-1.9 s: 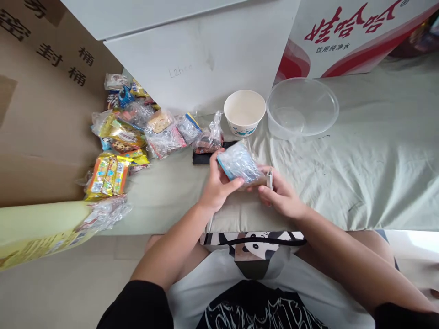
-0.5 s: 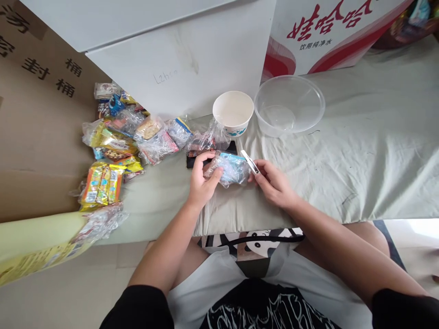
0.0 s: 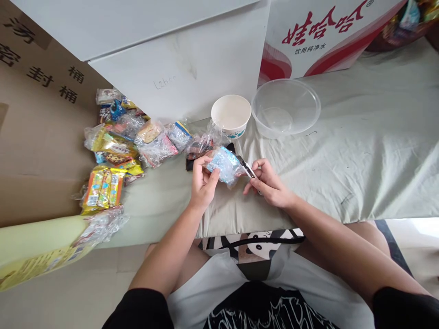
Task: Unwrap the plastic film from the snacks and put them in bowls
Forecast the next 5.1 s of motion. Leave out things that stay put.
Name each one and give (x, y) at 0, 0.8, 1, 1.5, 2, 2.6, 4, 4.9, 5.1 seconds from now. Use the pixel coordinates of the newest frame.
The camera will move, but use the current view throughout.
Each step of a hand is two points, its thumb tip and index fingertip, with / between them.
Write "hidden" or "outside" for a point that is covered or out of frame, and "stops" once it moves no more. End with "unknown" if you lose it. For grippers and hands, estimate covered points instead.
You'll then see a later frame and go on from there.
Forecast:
white utility knife: (252, 175) (252, 179) (251, 179) (250, 177) (257, 180) (255, 171) (306, 152) stops
blue and yellow snack packets: (224, 165) (223, 167) (224, 167) (226, 165) (227, 168) (229, 168) (237, 172) (237, 177) (237, 177)
clear plastic film: (225, 167) (226, 168) (225, 169) (227, 167) (227, 169) (230, 170) (239, 173) (227, 175) (222, 173)
left hand: (217, 169)/(212, 161) (213, 174)/(225, 168) (216, 175)/(228, 172) (231, 177)/(221, 161) (232, 176)/(220, 161) (233, 181)/(228, 161) (237, 180)/(222, 175) (199, 167)/(195, 162) (192, 170)/(184, 158)
right hand: (249, 177)/(253, 174) (245, 181)/(251, 176) (245, 182)/(250, 176) (245, 181)/(247, 176) (251, 182)/(251, 175) (252, 176)/(245, 167) (286, 160)/(274, 148) (262, 179)/(259, 179) (264, 180)/(264, 182)

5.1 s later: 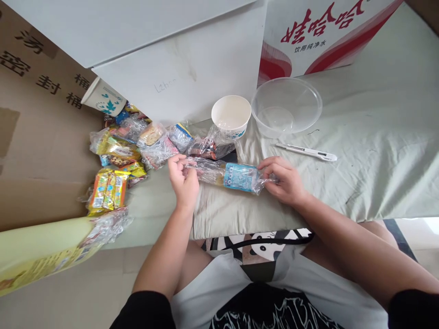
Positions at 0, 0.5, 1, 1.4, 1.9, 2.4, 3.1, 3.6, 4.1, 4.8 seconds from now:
blue and yellow snack packets: (239, 177) (244, 175) (249, 171) (249, 172) (247, 170) (256, 170) (279, 151) (313, 101) (279, 112) (279, 112)
clear plastic film: (224, 174) (236, 176) (232, 193) (237, 205) (238, 188) (244, 190) (231, 190) (225, 190) (232, 206) (237, 187)
left hand: (193, 171)/(185, 159) (212, 173)/(218, 170) (229, 250)/(229, 255) (236, 181)/(230, 163) (229, 171)/(233, 180) (230, 172)/(231, 185) (200, 165)/(195, 182) (195, 171)/(188, 186) (178, 172)/(191, 193) (189, 167)/(200, 161)
right hand: (266, 179)/(266, 182) (269, 174)/(263, 164) (284, 166)/(277, 172) (251, 203)/(253, 209) (249, 194)/(251, 176) (254, 185)/(257, 164) (283, 160)/(266, 163) (309, 110)/(310, 103) (261, 185)/(263, 163) (276, 168)/(282, 168)

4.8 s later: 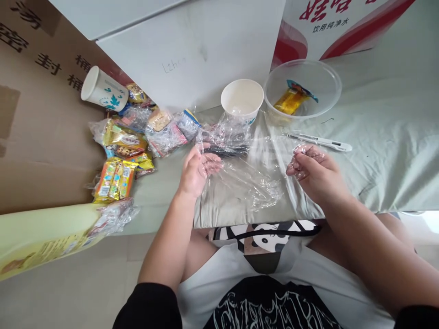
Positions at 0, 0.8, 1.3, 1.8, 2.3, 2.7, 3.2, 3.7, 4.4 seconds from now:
clear plastic film: (248, 174) (242, 174) (240, 175) (240, 175) (237, 176) (236, 173) (235, 175) (233, 173) (233, 177)
left hand: (199, 150)/(208, 147) (218, 158)/(223, 164) (208, 149)/(212, 160) (220, 156)/(218, 160) (201, 144)/(210, 158) (193, 139)/(209, 158) (187, 140)/(202, 157) (193, 144)/(201, 156) (197, 145)/(202, 152)
right hand: (290, 155)/(295, 155) (275, 165)/(281, 150) (280, 156)/(284, 142) (277, 159)/(282, 143) (276, 160)/(288, 132) (276, 158)/(277, 154) (275, 160)/(275, 162) (273, 166)/(274, 148) (269, 174)/(272, 145)

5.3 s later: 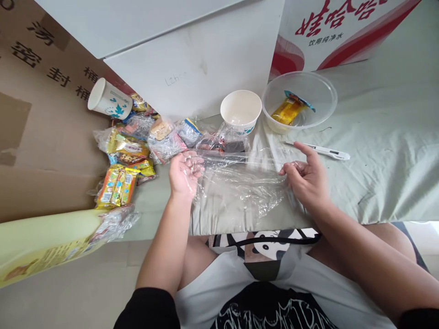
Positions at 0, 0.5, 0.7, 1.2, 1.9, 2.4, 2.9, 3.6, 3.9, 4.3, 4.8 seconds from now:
clear plastic film: (240, 183) (247, 176) (239, 176) (241, 182) (243, 187) (241, 190) (242, 182) (262, 194) (250, 229) (244, 215) (256, 215)
left hand: (181, 149)/(193, 154) (214, 166)/(202, 144) (197, 160)/(190, 139) (194, 157)/(184, 140) (204, 159)/(202, 159) (194, 159)/(195, 159) (204, 169)/(201, 155) (190, 171)/(180, 185) (229, 175)/(219, 184) (237, 175)/(227, 183) (225, 166)/(232, 172)
right hand: (283, 163)/(289, 145) (288, 159)/(299, 138) (279, 167)/(298, 138) (286, 161)/(288, 149) (282, 167)/(279, 169) (279, 165)/(280, 166) (285, 162)/(280, 160) (337, 139)/(307, 170) (271, 198)/(247, 178) (259, 211)/(243, 175) (260, 193)/(265, 201)

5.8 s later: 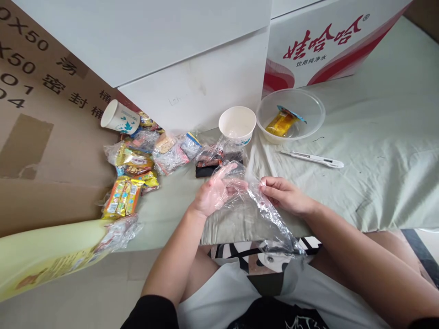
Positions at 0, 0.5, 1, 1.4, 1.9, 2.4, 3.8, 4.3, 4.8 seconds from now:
clear plastic film: (255, 203) (255, 204) (256, 202) (262, 207) (255, 198) (251, 190) (246, 189) (258, 192) (249, 190)
left hand: (214, 179)/(238, 166) (225, 187)/(240, 178) (232, 186)/(243, 182) (245, 201)/(251, 184) (218, 175)/(218, 154) (236, 181)/(205, 154) (231, 186)/(232, 185) (231, 177)/(226, 186) (236, 182)/(232, 182)
right hand: (258, 188)/(264, 198) (257, 187)/(265, 199) (256, 189)/(264, 200) (256, 189)/(260, 199) (261, 179)/(264, 189) (263, 178)/(265, 159) (272, 189)/(270, 192) (275, 179)/(265, 175) (259, 188)/(260, 186)

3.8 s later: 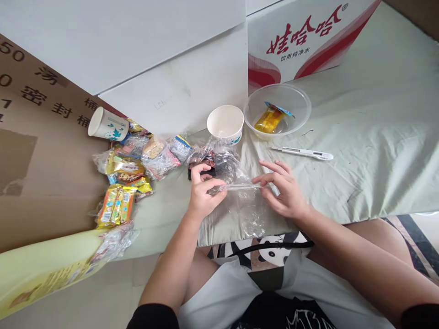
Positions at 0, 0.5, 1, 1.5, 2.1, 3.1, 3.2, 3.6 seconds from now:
clear plastic film: (238, 189) (248, 192) (240, 190) (242, 188) (242, 185) (241, 199) (244, 199) (232, 188)
left hand: (224, 187)/(224, 186) (221, 178)/(218, 187) (226, 183)/(224, 182) (210, 183)/(217, 189) (233, 186)/(231, 179) (244, 195)/(241, 184) (245, 197)/(240, 188) (232, 187)/(225, 182)
right hand: (263, 187)/(261, 190) (263, 178)/(255, 173) (250, 187)/(251, 185) (260, 175)/(267, 186) (250, 191)/(256, 193) (247, 196)/(248, 192) (249, 193)/(251, 195) (262, 172)/(267, 175)

